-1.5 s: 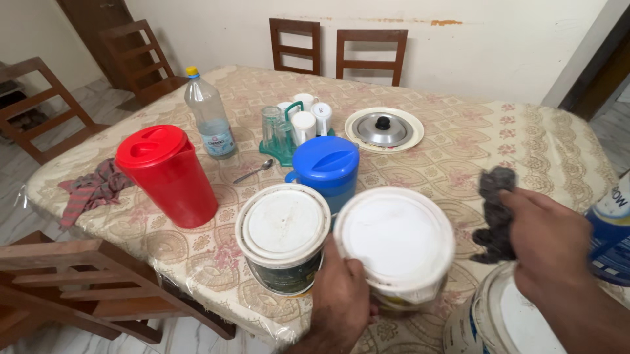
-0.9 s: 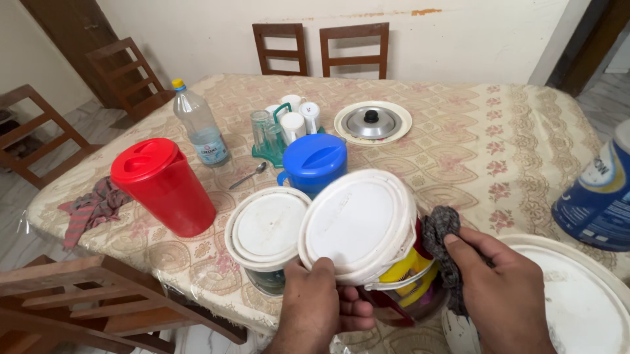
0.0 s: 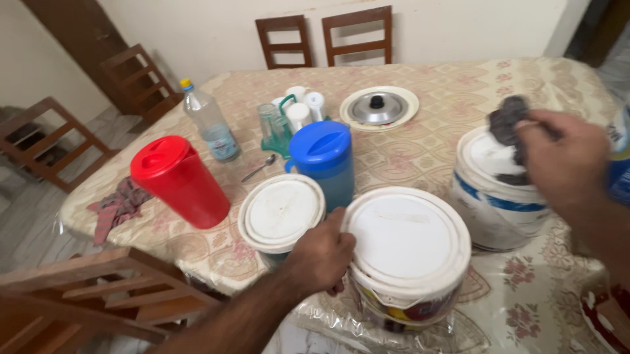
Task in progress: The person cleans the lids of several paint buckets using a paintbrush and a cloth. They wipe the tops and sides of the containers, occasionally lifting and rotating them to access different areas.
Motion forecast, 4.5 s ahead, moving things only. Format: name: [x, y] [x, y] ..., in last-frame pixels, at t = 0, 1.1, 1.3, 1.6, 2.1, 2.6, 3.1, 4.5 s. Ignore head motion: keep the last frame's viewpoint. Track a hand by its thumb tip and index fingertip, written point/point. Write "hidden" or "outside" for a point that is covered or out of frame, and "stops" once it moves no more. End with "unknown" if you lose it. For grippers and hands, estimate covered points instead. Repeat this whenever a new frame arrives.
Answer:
dark checked cloth: [510, 133] [473, 317] [459, 264] [487, 306] [515, 281] [476, 288] [433, 256] [483, 273]
red and yellow paint bucket: [406, 261] [403, 251] [398, 253] [399, 255] [395, 253] [399, 258] [385, 250] [392, 243]
white and blue paint bucket: [497, 192] [493, 175] stops
left hand: [348, 239]/[342, 221] [429, 257]/[375, 186] [427, 257]/[372, 188] [426, 256]/[374, 188] [422, 258]/[369, 186] [383, 248]/[375, 192] [373, 220]/[368, 196] [354, 201]/[356, 198]
right hand: [519, 121]/[523, 113] [477, 292]/[475, 307] [469, 232]/[453, 236] [487, 256]/[464, 272] [507, 238]/[477, 243] [460, 255]/[427, 265] [444, 193]/[417, 204] [454, 228]/[455, 210]

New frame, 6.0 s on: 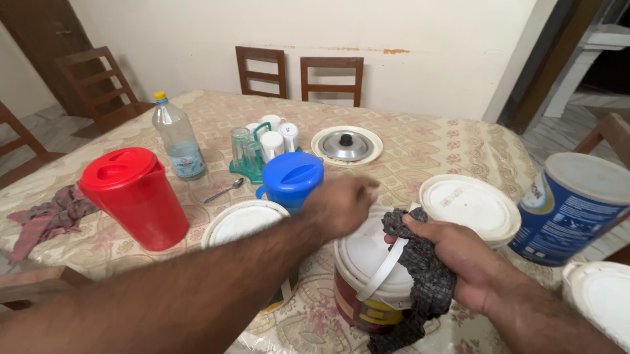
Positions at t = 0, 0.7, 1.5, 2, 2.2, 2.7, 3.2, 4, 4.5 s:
dark checked cloth: [421, 275] [404, 312] [442, 328] [460, 325] [467, 333] [457, 344] [449, 348] [456, 352] outside
left hand: [379, 197]/[373, 190] [383, 199]/[385, 200] [395, 233]/[348, 175] [399, 261]/[360, 204] [399, 263]/[364, 204] [404, 275]/[363, 197] [402, 275]/[363, 201] [402, 275]/[364, 205] [395, 269]/[368, 193]
right hand: [407, 219]/[388, 235] [402, 311]/[417, 312] [442, 255]/[449, 245] [463, 272]/[457, 283] [470, 270]/[463, 267] [454, 280]/[461, 275] [445, 283]/[452, 286] [449, 299]/[451, 304] [520, 346]/[513, 349]

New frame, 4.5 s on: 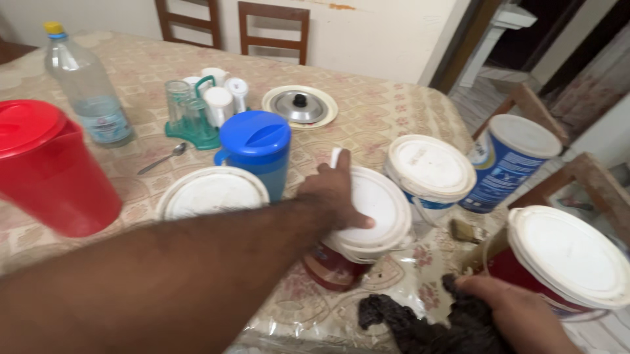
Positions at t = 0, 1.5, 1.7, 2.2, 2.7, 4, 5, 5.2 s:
dark checked cloth: [443, 326] [524, 313] [522, 290] [543, 289] [533, 279] [599, 347] [576, 353] [576, 351]
red and yellow paint bucket: [356, 231] [432, 232] stops
maroon and yellow paint bucket: [551, 264] [534, 268] [527, 269] [542, 266] [537, 258] [562, 288] [567, 296] [570, 294]
left hand: [373, 228]/[340, 153] [482, 233]/[479, 223] [477, 235]/[470, 225] [498, 232]/[481, 221] [499, 238]/[481, 225] [505, 272]/[480, 292] [540, 203]/[503, 205] [561, 205]/[524, 200]
right hand: [473, 283]/[465, 286] [612, 292]/[599, 287] [581, 223]/[570, 218] [515, 219]/[499, 209] [504, 219]/[488, 210] [575, 271]/[564, 268] [565, 305]/[556, 296] [564, 302]/[558, 295]

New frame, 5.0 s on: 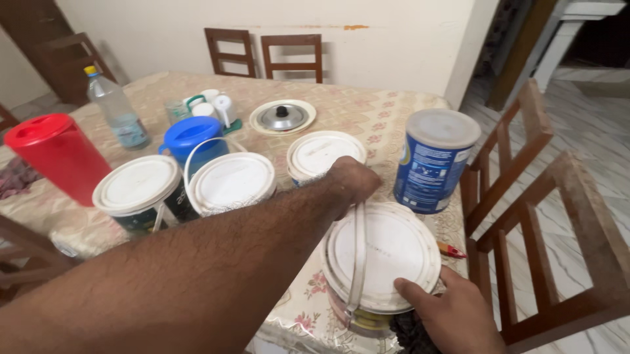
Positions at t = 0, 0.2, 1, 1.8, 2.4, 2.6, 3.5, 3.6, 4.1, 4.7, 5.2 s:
dark checked cloth: [411, 334] [410, 332] [352, 249] [386, 269] [410, 272] [389, 276] [508, 229] [514, 234] [519, 282] [491, 297] [357, 311]
maroon and yellow paint bucket: [379, 267] [385, 263] [342, 241] [324, 234] [341, 228] [329, 233] [376, 223] [381, 221] [381, 201] [345, 216] [327, 234]
left hand: [382, 178]/[365, 184] [403, 180]/[385, 179] [350, 264]/[358, 253] [334, 254]/[341, 245] [334, 245]/[339, 237] [329, 236]/[333, 231] [345, 225]/[334, 195] [381, 222]/[361, 190] [369, 173]/[368, 175] [297, 195]/[329, 186] [298, 169]/[296, 178]
right hand: [402, 283]/[419, 279] [399, 279]/[420, 277] [357, 253]/[355, 223] [366, 183]/[369, 188] [408, 202]/[415, 210] [391, 189]/[395, 202] [546, 203]/[516, 202] [541, 227]/[516, 221] [549, 233]/[528, 234] [500, 271]/[509, 253] [340, 267]/[348, 294]

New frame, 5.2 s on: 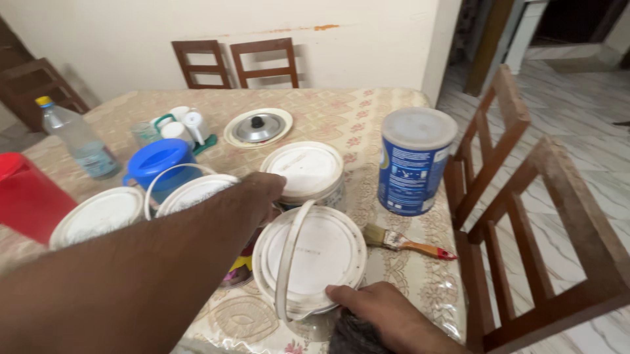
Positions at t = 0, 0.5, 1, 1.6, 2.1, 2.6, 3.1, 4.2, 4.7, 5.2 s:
dark checked cloth: [356, 336] [378, 319] [374, 245] [439, 319] [445, 328] [391, 333] [386, 317] [395, 320] [405, 313] [477, 284]
maroon and yellow paint bucket: [310, 270] [330, 263] [348, 186] [350, 179] stops
white and blue paint bucket: [305, 177] [305, 138] [273, 92] [327, 295] [331, 301] [349, 304] [341, 297] [332, 298] [321, 308] [321, 282]
left hand: [286, 183]/[284, 193] [267, 135]/[271, 143] [185, 106]/[192, 116] [270, 259]/[272, 254] [340, 287]/[287, 224] [371, 312]/[307, 229] [369, 296]/[297, 227] [349, 295]/[288, 223] [311, 284]/[280, 250] [297, 241]/[276, 263]
right hand: [335, 290]/[346, 317] [388, 274]/[376, 275] [370, 186]/[361, 205] [459, 273]/[431, 286] [486, 268]/[458, 276] [391, 298]/[380, 289] [392, 304]/[399, 302] [380, 289]/[385, 268] [375, 249]/[384, 248] [479, 206]/[449, 221]

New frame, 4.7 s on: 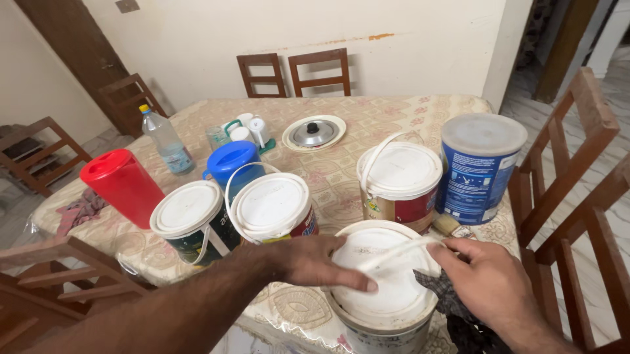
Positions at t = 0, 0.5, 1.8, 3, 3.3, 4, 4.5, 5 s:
dark checked cloth: [461, 315] [544, 292] [439, 222] [616, 239] [485, 255] [529, 304] [414, 237] [408, 210]
white and blue paint bucket: [379, 290] [384, 262] [375, 278] [410, 269] [407, 272] [389, 249] [393, 261] [393, 265]
left hand: [368, 272]/[337, 242] [357, 231]/[333, 253] [324, 244]/[324, 241] [426, 276]/[424, 291] [398, 218]/[403, 198] [394, 225]/[373, 192] [381, 254]/[373, 225] [378, 254]/[365, 222]
right hand: [431, 248]/[440, 249] [548, 210]/[513, 226] [429, 230]/[437, 223] [600, 181]/[563, 199] [469, 184]/[459, 187] [555, 245]/[531, 249] [424, 275]/[415, 250] [413, 233]/[411, 222]

